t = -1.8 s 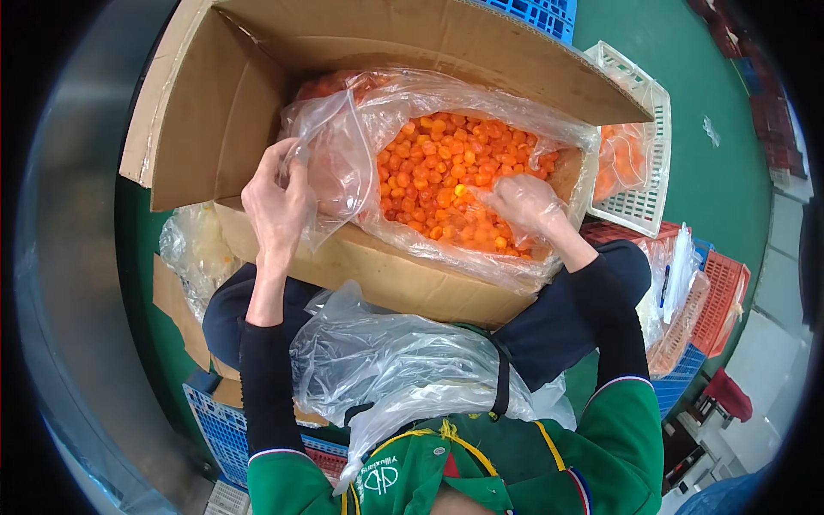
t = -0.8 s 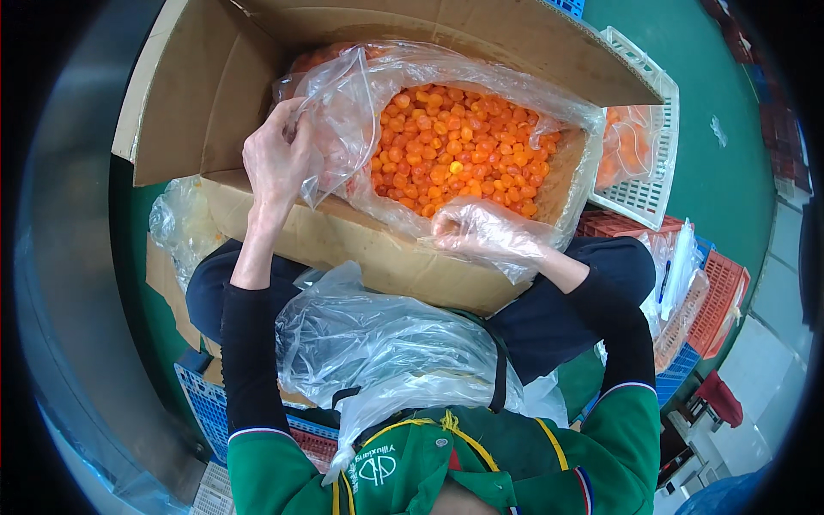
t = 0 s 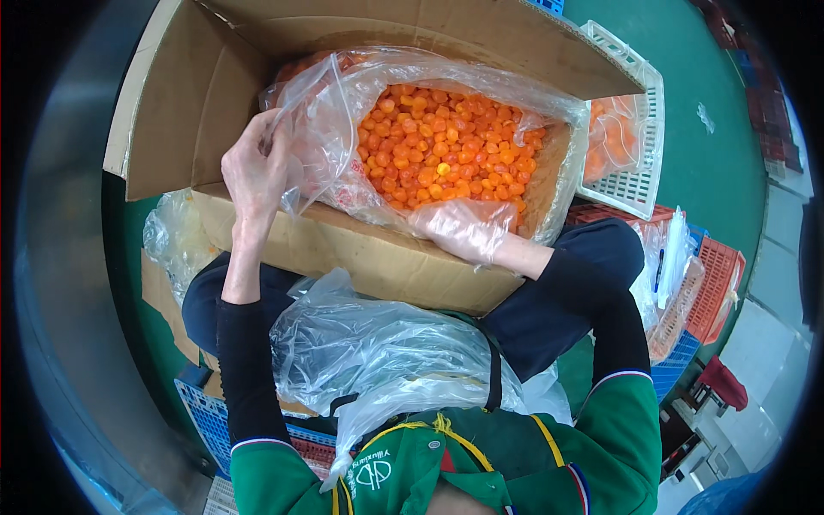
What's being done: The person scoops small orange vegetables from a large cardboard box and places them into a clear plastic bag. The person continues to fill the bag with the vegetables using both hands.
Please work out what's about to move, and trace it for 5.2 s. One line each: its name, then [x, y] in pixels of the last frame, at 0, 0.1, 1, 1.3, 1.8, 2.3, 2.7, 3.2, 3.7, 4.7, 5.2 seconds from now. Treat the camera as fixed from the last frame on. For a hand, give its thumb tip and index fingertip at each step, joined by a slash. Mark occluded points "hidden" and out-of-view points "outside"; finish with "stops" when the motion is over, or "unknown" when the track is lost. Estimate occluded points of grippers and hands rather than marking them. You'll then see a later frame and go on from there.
clear zip bag: [314, 131] [300, 126] [246, 129] [303, 134] [334, 132] [346, 145] [347, 145] [349, 155] [335, 153] [340, 154] [342, 159]
handful of small orange vegetables: hidden hidden hidden hidden hidden [438, 172] [410, 148] [339, 164] [320, 176] hidden hidden
handful of small orange vegetables: hidden hidden hidden hidden hidden hidden hidden hidden hidden [477, 169] [383, 147]
left hand: [281, 124]/[279, 113] [264, 119]/[263, 109] [213, 132]/[213, 118] [265, 129]/[262, 119] [302, 137]/[301, 121] [311, 145]/[313, 122] [318, 143]/[319, 117] [304, 140]/[309, 125] [286, 137]/[290, 125] [320, 145]/[323, 127] [314, 147]/[327, 113]
right hand: [424, 235]/[423, 231] [422, 238]/[419, 233] [400, 170]/[406, 156] [435, 134]/[430, 138] [445, 128]/[434, 131] [423, 168]/[424, 153] [411, 120]/[392, 131] [325, 172]/[322, 152] [432, 189]/[465, 179] [518, 137]/[475, 133] [437, 89]/[370, 95]

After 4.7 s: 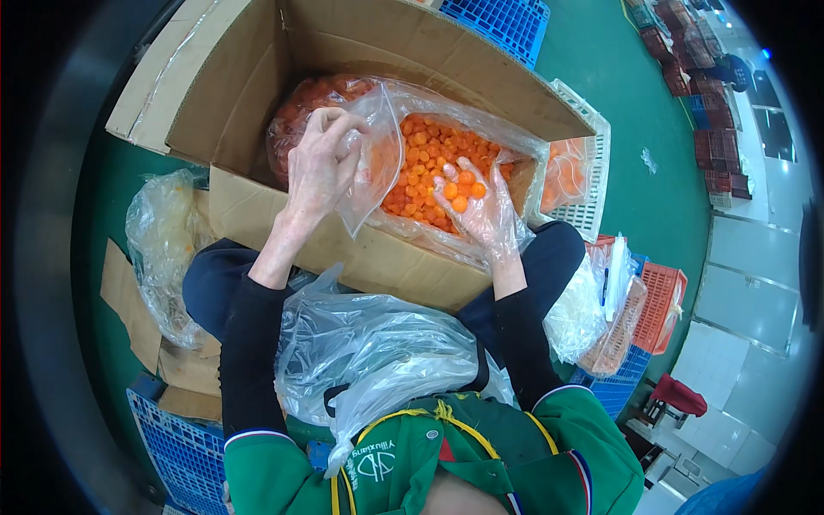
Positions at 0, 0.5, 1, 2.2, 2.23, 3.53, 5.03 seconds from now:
clear zip bag: [369, 157] [370, 162] [358, 146] [362, 150] [361, 150] [350, 139] [359, 145]
handful of small orange vegetables: [462, 189] [421, 152] hidden hidden hidden hidden hidden
left hand: [353, 148]/[361, 132] [347, 148]/[367, 122] [334, 136]/[353, 105] [335, 138]/[351, 110] [335, 138]/[351, 109] [325, 137]/[335, 98] [333, 136]/[346, 105]
right hand: [497, 166]/[463, 161] [469, 118]/[420, 112] [414, 160]/[427, 174] [454, 154]/[432, 152] [452, 154]/[433, 153] [440, 130]/[438, 139] [461, 151]/[458, 150]

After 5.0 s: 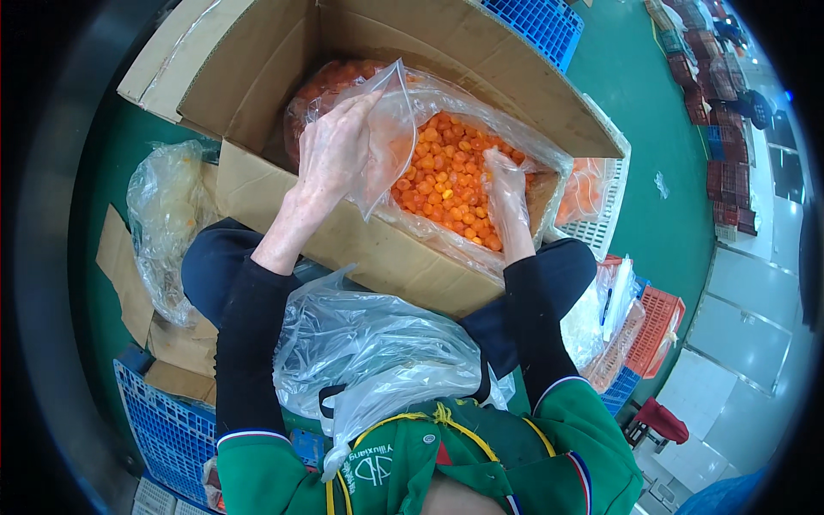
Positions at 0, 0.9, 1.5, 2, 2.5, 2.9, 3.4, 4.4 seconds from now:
handful of small orange vegetables: [492, 167] [375, 127] [361, 142] hidden hidden hidden hidden hidden
handful of small orange vegetables: hidden hidden [409, 174] [466, 173] [464, 169] [379, 139] hidden hidden
right hand: [485, 155]/[481, 153] [397, 113]/[394, 104] [399, 174]/[413, 162] [485, 147]/[458, 143] [505, 144]/[464, 133] [442, 106]/[424, 99] [409, 192]/[413, 183] [449, 156]/[448, 166]

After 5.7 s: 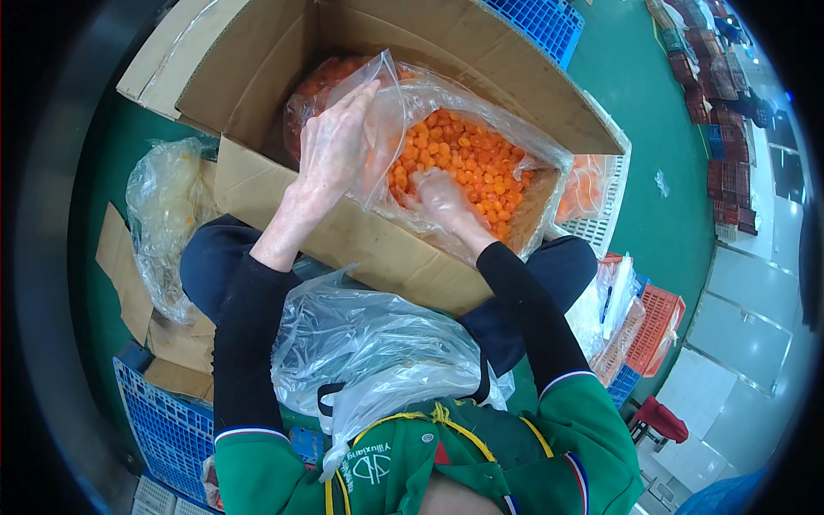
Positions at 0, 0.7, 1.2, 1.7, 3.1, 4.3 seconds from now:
handful of small orange vegetables: [420, 188] [459, 177] [435, 140] hidden hidden hidden
handful of small orange vegetables: hidden hidden hidden hidden [459, 184] [453, 157]
left hand: [351, 126]/[375, 84] [357, 135]/[384, 95] [367, 141]/[388, 99] [363, 135]/[382, 91] [369, 141]/[390, 97] [371, 142]/[390, 97]
right hand: [407, 195]/[421, 185] [477, 161]/[460, 153] [485, 108]/[437, 103] [443, 199]/[464, 196] [485, 163]/[459, 150] [478, 139]/[453, 123]

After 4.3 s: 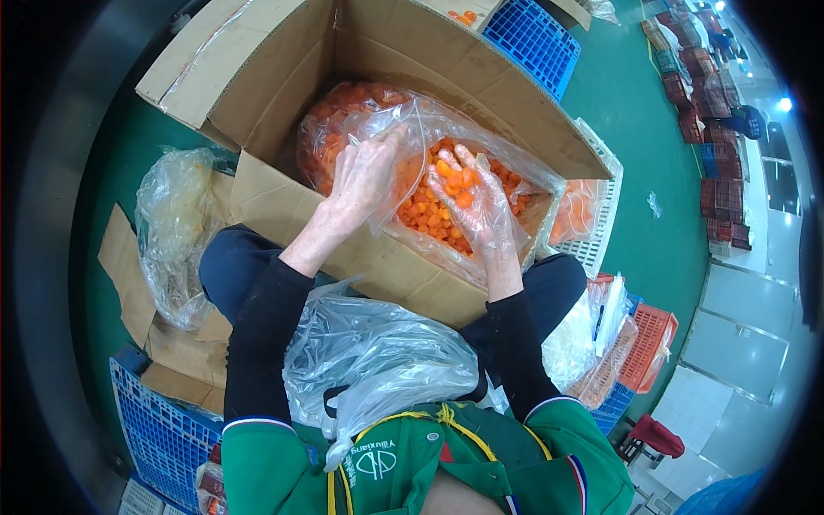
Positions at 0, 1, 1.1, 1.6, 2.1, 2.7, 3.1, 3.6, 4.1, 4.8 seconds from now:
handful of small orange vegetables: [456, 182] [446, 168] [440, 166] [427, 166] hidden hidden hidden hidden hidden hidden
handful of small orange vegetables: hidden hidden hidden hidden hidden hidden [453, 211] [456, 188] [437, 163] hidden
left hand: [383, 165]/[402, 125] [383, 163]/[403, 124] [383, 163]/[403, 124] [386, 164]/[404, 125] [379, 163]/[398, 124] [374, 163]/[399, 125] [370, 161]/[394, 126] [374, 164]/[398, 127] [377, 162]/[400, 126] [363, 162]/[388, 124]
right hand: [479, 166]/[457, 150] [474, 147]/[445, 132] [470, 145]/[441, 131] [455, 144]/[430, 131] [473, 148]/[473, 131] [420, 224]/[426, 216] [458, 190]/[445, 187] [488, 170]/[458, 165] [474, 142]/[438, 134] [439, 222]/[451, 209]

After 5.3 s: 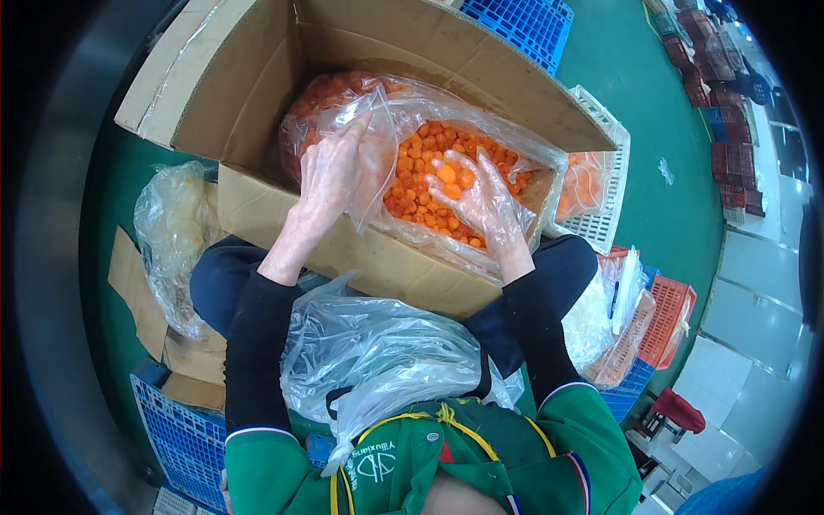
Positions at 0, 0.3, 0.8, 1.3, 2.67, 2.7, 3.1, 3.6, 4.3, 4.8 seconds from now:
handful of small orange vegetables: [453, 178] [433, 162] [356, 157] hidden hidden hidden hidden hidden hidden hidden
handful of small orange vegetables: hidden hidden hidden [423, 174] [413, 138] [401, 136] [353, 158] hidden hidden hidden
handful of small orange vegetables: hidden hidden hidden hidden hidden hidden hidden [417, 165] [441, 165] [444, 164]
right hand: [481, 153]/[449, 156] [475, 134]/[430, 132] [422, 155]/[433, 164] [413, 181]/[415, 181] [458, 101]/[401, 101] [453, 102]/[400, 99] [438, 145]/[441, 148] [412, 170]/[417, 156] [472, 141]/[443, 139] [475, 141]/[447, 138]

